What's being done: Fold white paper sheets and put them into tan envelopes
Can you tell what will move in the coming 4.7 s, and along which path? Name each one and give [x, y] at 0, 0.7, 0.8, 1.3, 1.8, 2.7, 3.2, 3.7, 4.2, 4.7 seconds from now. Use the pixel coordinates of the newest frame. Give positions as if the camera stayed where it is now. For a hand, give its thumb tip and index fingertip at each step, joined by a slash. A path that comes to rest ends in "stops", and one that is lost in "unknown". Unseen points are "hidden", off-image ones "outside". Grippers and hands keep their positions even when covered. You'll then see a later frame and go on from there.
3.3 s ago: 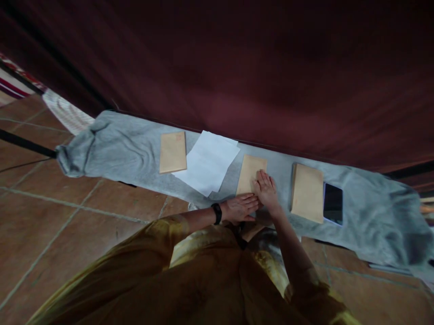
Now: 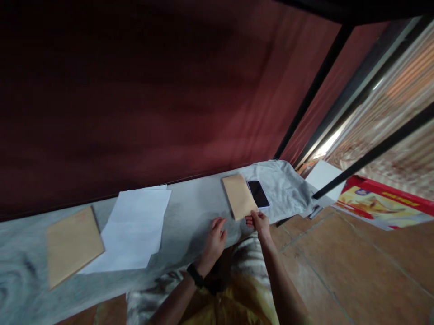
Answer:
white paper sheet: [134, 227] [134, 227] [134, 227] [134, 227] [134, 227] [136, 228] [188, 214] stops
left hand: [223, 232]/[227, 220] [241, 237]/[242, 222] [241, 237]/[242, 222] [240, 238]/[241, 223] [190, 240]/[188, 225] [149, 262]/[154, 254] [206, 245]/[209, 241] [214, 242]/[210, 233] [209, 241]/[207, 226] [209, 242]/[208, 228]
right hand: [251, 210]/[253, 216] [251, 213]/[252, 217] [251, 214]/[252, 218] [251, 215]/[251, 218] [250, 216]/[252, 220] [242, 226]/[242, 226] [214, 228]/[213, 228] [212, 222]/[213, 225] [214, 222]/[214, 212] [204, 230]/[203, 219]

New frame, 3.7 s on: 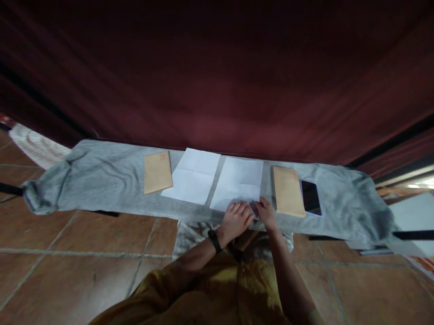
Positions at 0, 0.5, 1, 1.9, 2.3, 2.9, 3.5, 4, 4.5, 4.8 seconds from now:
left hand: [253, 217]/[251, 208] [247, 214]/[248, 201] [245, 215]/[247, 203] [243, 198]/[242, 186] [234, 188]/[231, 177] [233, 186]/[232, 176] [236, 168]/[234, 160] [231, 171]/[230, 161] stops
right hand: [255, 200]/[253, 203] [256, 200]/[257, 192] [245, 203]/[245, 194] [244, 205]/[247, 194] [244, 204]/[247, 194] [239, 185]/[242, 176] [240, 185]/[242, 175] [237, 175]/[239, 168] [238, 169]/[241, 162] [247, 169]/[252, 162]

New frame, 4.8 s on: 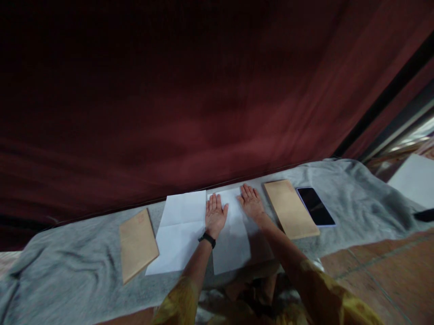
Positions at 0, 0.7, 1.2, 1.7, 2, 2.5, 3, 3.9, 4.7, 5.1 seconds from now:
left hand: [226, 206]/[218, 195] [227, 206]/[219, 196] [237, 222]/[233, 210] [234, 253]/[224, 236] [232, 254]/[223, 236] [230, 258]/[219, 240] [254, 238]/[244, 221] [229, 234]/[219, 220] [233, 223]/[227, 211] [232, 205]/[225, 196]
right hand: [239, 198]/[241, 188] [238, 224]/[240, 211] [247, 225]/[249, 211] [247, 225]/[250, 211] [240, 238]/[238, 223] [254, 249]/[256, 230] [257, 250]/[255, 231] [244, 238]/[242, 222] [241, 215]/[240, 203] [240, 215]/[240, 202]

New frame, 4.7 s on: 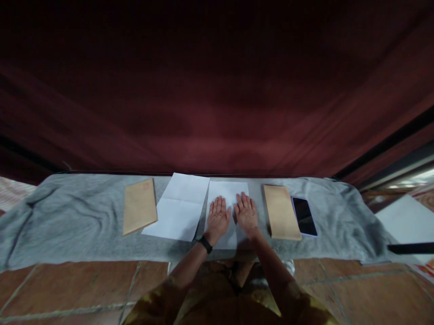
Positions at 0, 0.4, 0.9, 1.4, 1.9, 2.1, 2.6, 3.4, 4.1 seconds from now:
left hand: [228, 211]/[224, 200] [230, 196]/[225, 186] [226, 195]/[224, 185] [226, 195]/[224, 185] [227, 195]/[223, 185] [227, 195]/[223, 185] [226, 197]/[223, 187] [227, 238]/[225, 221] [229, 240]/[229, 224]
right hand: [236, 207]/[238, 196] [236, 206]/[238, 196] [230, 198]/[230, 190] [235, 192]/[238, 184] [241, 197]/[247, 188] [234, 213]/[238, 201] [239, 219]/[243, 207] [239, 219]/[244, 207] [236, 240]/[238, 225]

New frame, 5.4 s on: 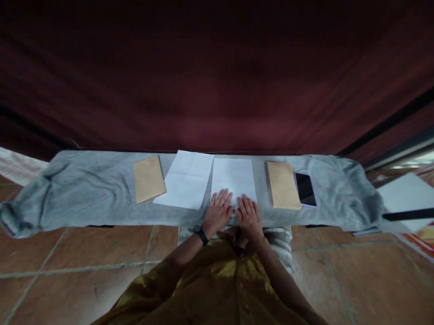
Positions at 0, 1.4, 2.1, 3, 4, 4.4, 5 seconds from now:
left hand: [232, 208]/[232, 194] [227, 208]/[225, 194] [230, 205]/[229, 190] [226, 191]/[222, 180] [224, 177]/[219, 168] [232, 170]/[232, 162] [225, 168]/[219, 160]
right hand: [238, 211]/[239, 199] [245, 210]/[248, 197] [246, 210]/[252, 197] [242, 195]/[246, 184] [246, 179]/[251, 171] [235, 170]/[235, 164] [243, 167]/[250, 160]

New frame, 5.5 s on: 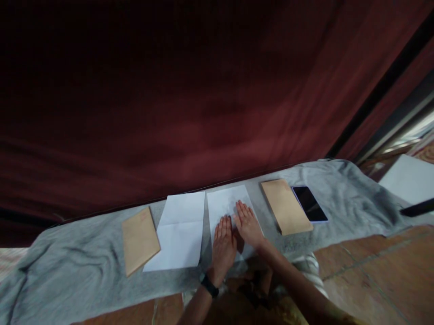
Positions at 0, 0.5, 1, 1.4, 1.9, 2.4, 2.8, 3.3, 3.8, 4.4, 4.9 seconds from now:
white paper sheet: [231, 220] [231, 220] [231, 220] [234, 222] [237, 235] [235, 232] [235, 223] [236, 226] stops
left hand: [231, 235]/[230, 218] [230, 253]/[222, 236] [223, 264]/[227, 249] [218, 260]/[224, 252] [219, 275]/[226, 270] [213, 257]/[214, 247] [215, 241]/[211, 230] [215, 242]/[213, 229] [215, 244]/[218, 232] [236, 246]/[233, 230] [229, 246]/[221, 230]
right hand: [236, 217]/[237, 204] [251, 239]/[254, 223] [261, 252]/[260, 234] [270, 254]/[264, 238] [268, 249]/[265, 231] [264, 239]/[260, 238] [262, 232]/[261, 233] [263, 233]/[261, 222] [263, 234]/[261, 223] [243, 249]/[242, 232] [255, 248]/[257, 230]

